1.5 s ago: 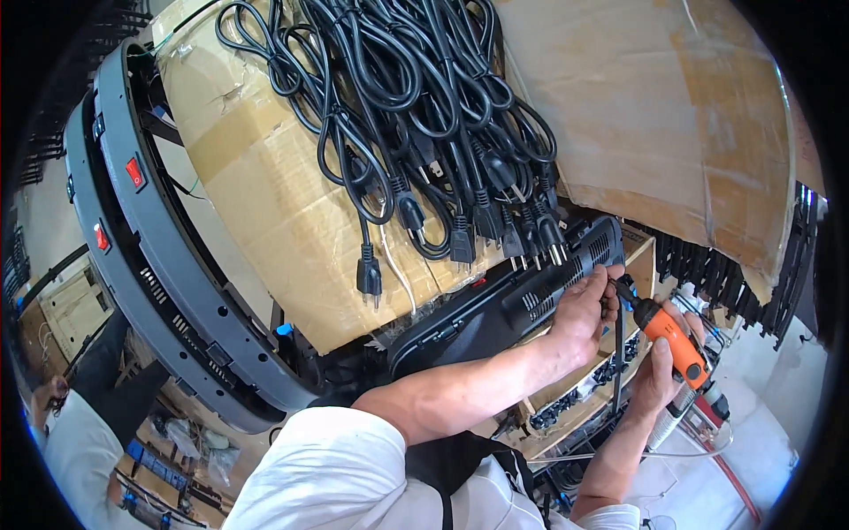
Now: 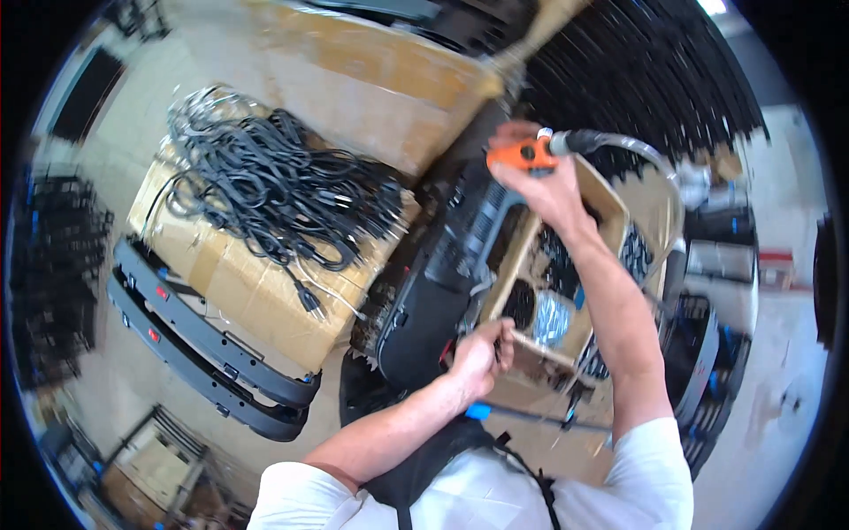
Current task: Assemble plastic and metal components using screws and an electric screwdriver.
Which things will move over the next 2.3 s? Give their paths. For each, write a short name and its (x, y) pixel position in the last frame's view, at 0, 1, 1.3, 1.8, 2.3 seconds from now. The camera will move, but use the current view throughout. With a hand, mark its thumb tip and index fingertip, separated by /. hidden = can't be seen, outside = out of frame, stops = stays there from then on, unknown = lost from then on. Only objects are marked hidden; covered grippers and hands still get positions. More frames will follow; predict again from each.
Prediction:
orange electric screwdriver: (525, 154) (540, 416) (522, 365) stops
black plastic console with metal frame: (444, 272) (421, 257) (424, 254) (424, 225) (433, 257)
left hand: (497, 323)/(509, 325) (507, 401)/(476, 400) (507, 394)/(476, 397) (505, 427)/(493, 419) (476, 414)/(479, 419)
right hand: (500, 165)/(507, 131) (538, 412)/(535, 406) (511, 393)/(503, 396) (616, 236)/(618, 226) (646, 220)/(645, 243)

